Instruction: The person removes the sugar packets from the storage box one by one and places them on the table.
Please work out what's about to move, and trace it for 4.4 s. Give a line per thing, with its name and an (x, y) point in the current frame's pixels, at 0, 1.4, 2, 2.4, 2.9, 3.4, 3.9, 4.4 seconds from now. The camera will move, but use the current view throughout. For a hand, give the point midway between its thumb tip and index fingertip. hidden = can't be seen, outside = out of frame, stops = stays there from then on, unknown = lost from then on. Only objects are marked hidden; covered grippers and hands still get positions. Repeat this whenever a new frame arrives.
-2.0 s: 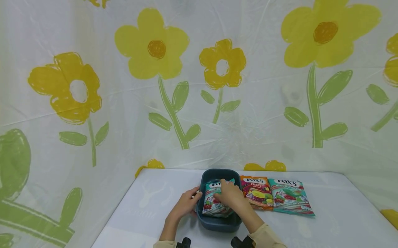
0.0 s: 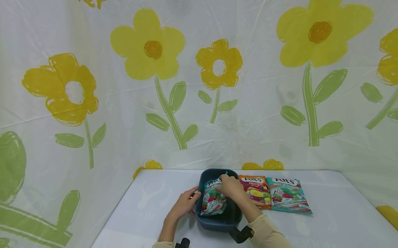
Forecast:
teal Fox's mint candy packet: (215, 198) (212, 195) (212, 195) (213, 193) (214, 192) (218, 191) (224, 190) (232, 190)
right hand: (217, 186) (212, 180) (216, 181) (218, 180) (220, 179) (224, 179) (232, 178) (240, 178)

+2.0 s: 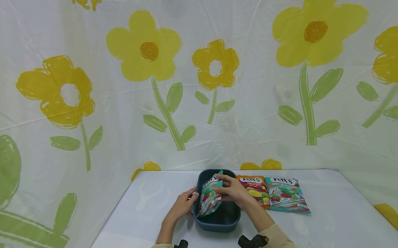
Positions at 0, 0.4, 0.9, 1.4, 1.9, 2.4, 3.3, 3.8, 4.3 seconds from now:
teal Fox's mint candy packet: (210, 196) (211, 194) (212, 193) (216, 192) (222, 191) (230, 190) (245, 197) (252, 200) (257, 202)
right hand: (214, 182) (216, 181) (218, 180) (222, 180) (230, 179) (238, 178) (253, 184) (261, 188) (266, 190)

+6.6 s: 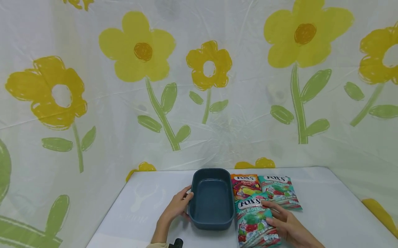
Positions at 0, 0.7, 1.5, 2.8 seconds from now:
right hand: (265, 209) (263, 212) (262, 220) (265, 224)

